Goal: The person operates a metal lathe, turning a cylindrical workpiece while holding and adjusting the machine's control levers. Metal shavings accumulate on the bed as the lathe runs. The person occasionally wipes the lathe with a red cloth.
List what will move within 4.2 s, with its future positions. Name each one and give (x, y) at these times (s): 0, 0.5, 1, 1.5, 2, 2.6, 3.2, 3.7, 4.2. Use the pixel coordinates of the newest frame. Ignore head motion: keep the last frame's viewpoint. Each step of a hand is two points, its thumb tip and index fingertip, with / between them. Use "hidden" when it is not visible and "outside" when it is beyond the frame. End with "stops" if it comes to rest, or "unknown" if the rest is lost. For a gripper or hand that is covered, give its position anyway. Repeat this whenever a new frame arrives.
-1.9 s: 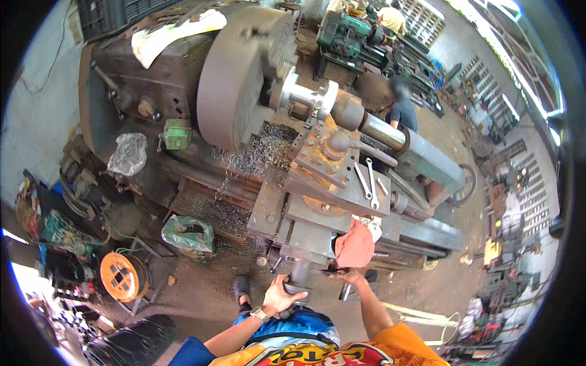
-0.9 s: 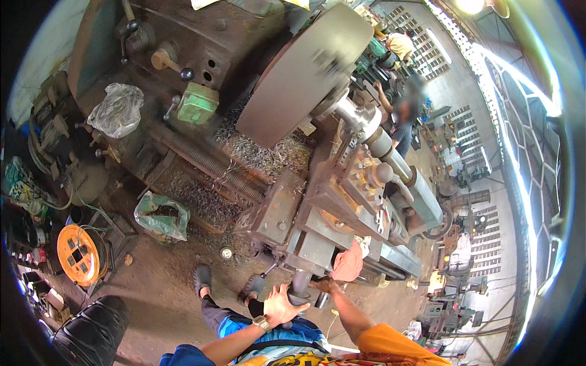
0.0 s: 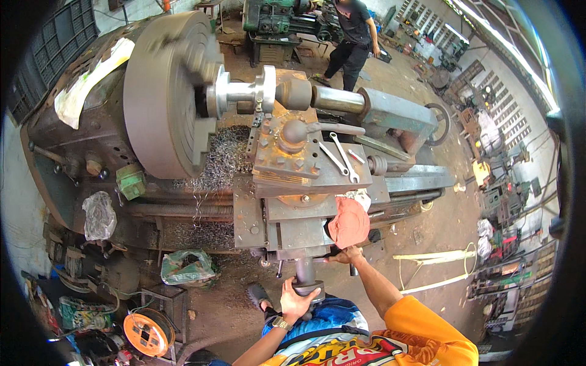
left hand: (318, 290)/(293, 278) (315, 291)/(291, 278) (317, 290)/(292, 278) (318, 290)/(292, 277) (318, 289)/(292, 278) (274, 266)/(271, 266) (284, 258)/(281, 256) (284, 261)/(282, 257) (281, 262)/(279, 261)
right hand: (325, 263)/(338, 243) (325, 264)/(339, 246) (327, 263)/(336, 240) (329, 261)/(335, 244) (332, 262)/(338, 241) (334, 262)/(339, 244) (336, 262)/(340, 241) stops

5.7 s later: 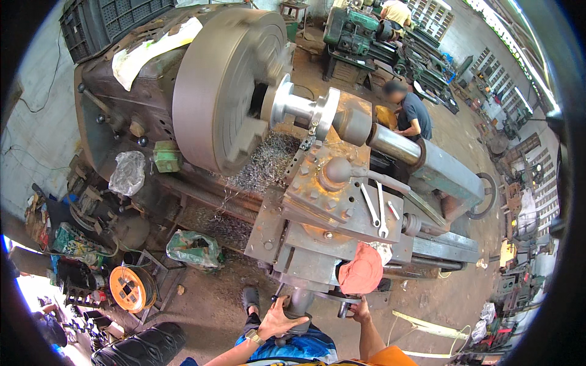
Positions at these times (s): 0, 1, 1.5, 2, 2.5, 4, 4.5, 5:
carriage handwheel with steel handle: (337, 297) (324, 302) (329, 303) (335, 297) (332, 297) (327, 290) stops
left hand: (308, 321)/(284, 297) (301, 325)/(277, 303) (298, 325)/(274, 301) (295, 328)/(272, 301) (302, 327)/(271, 304) (299, 323)/(273, 299) stops
right hand: (362, 293)/(352, 297) (330, 308)/(326, 313) (338, 313)/(340, 315) (348, 295)/(357, 293) (356, 292)/(350, 287) (343, 288)/(347, 288) (351, 298)/(358, 293) (329, 291)/(337, 289)

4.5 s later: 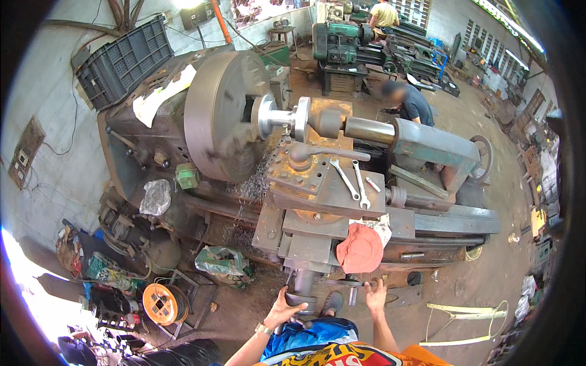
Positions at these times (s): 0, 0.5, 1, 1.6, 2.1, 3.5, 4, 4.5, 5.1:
carriage handwheel with steel handle: (344, 282) (342, 281) (343, 281) (342, 281) (346, 283) (358, 285) (371, 284) (371, 286) (359, 287)
thin feed lever with black knob: (288, 278) (288, 278) (288, 278) (288, 278) (288, 278) (297, 284) stops
left hand: (308, 307)/(284, 287) (306, 306)/(284, 288) (306, 307)/(283, 287) (309, 306)/(280, 287) (314, 307)/(282, 289) (297, 289)/(294, 281) (302, 288)/(297, 282) stops
right hand: (365, 284)/(372, 279) (344, 281)/(353, 279) (351, 283)/(359, 283) (335, 282)/(354, 280) (365, 277)/(363, 279) (369, 281)/(369, 282) (374, 286)/(379, 282) (374, 285)/(378, 284) (367, 280)/(371, 276)

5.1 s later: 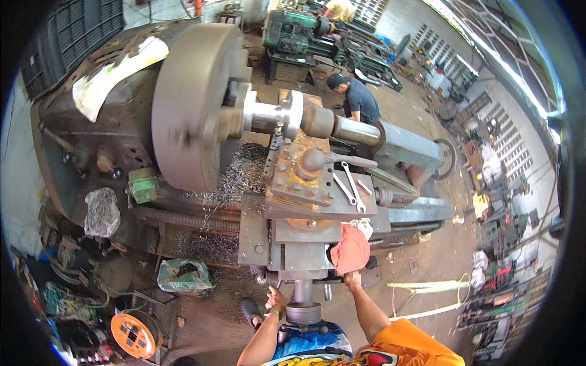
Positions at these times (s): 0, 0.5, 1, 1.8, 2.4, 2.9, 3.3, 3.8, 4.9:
right hand: (342, 273)/(344, 268) (340, 273)/(340, 274) (341, 275)/(341, 276) (341, 274)/(342, 279) (344, 275)/(341, 277) (341, 274)/(341, 277) (343, 273)/(341, 275) (346, 273)/(342, 273) (332, 283)/(334, 273)

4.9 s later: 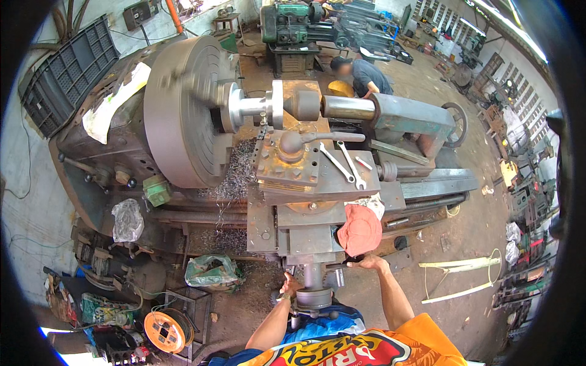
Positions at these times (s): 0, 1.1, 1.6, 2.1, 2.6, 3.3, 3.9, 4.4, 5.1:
thin feed lever with black knob: (292, 274) (293, 272) (292, 272) (293, 272) (293, 272) (293, 272) (297, 272) (305, 272) (303, 271)
left hand: (302, 284)/(283, 274) (303, 283)/(284, 273) (303, 284)/(281, 272) (304, 284)/(283, 271) (303, 283)/(282, 272) (303, 283)/(287, 275) (305, 281)/(291, 275) (304, 276)/(295, 268) (309, 279)/(293, 271)

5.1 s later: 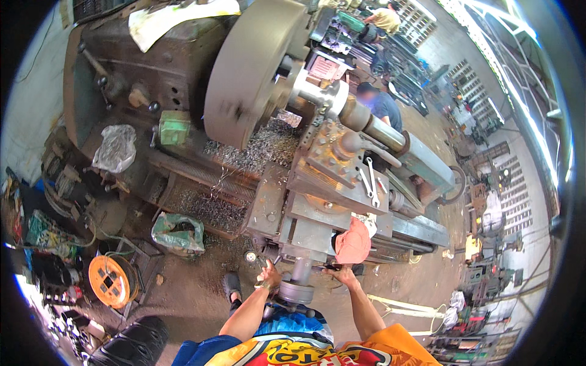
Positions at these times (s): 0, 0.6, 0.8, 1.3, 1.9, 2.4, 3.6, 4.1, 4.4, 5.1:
left hand: (280, 273)/(266, 260) (274, 276)/(260, 259) (275, 277)/(259, 257) (274, 277)/(257, 257) stops

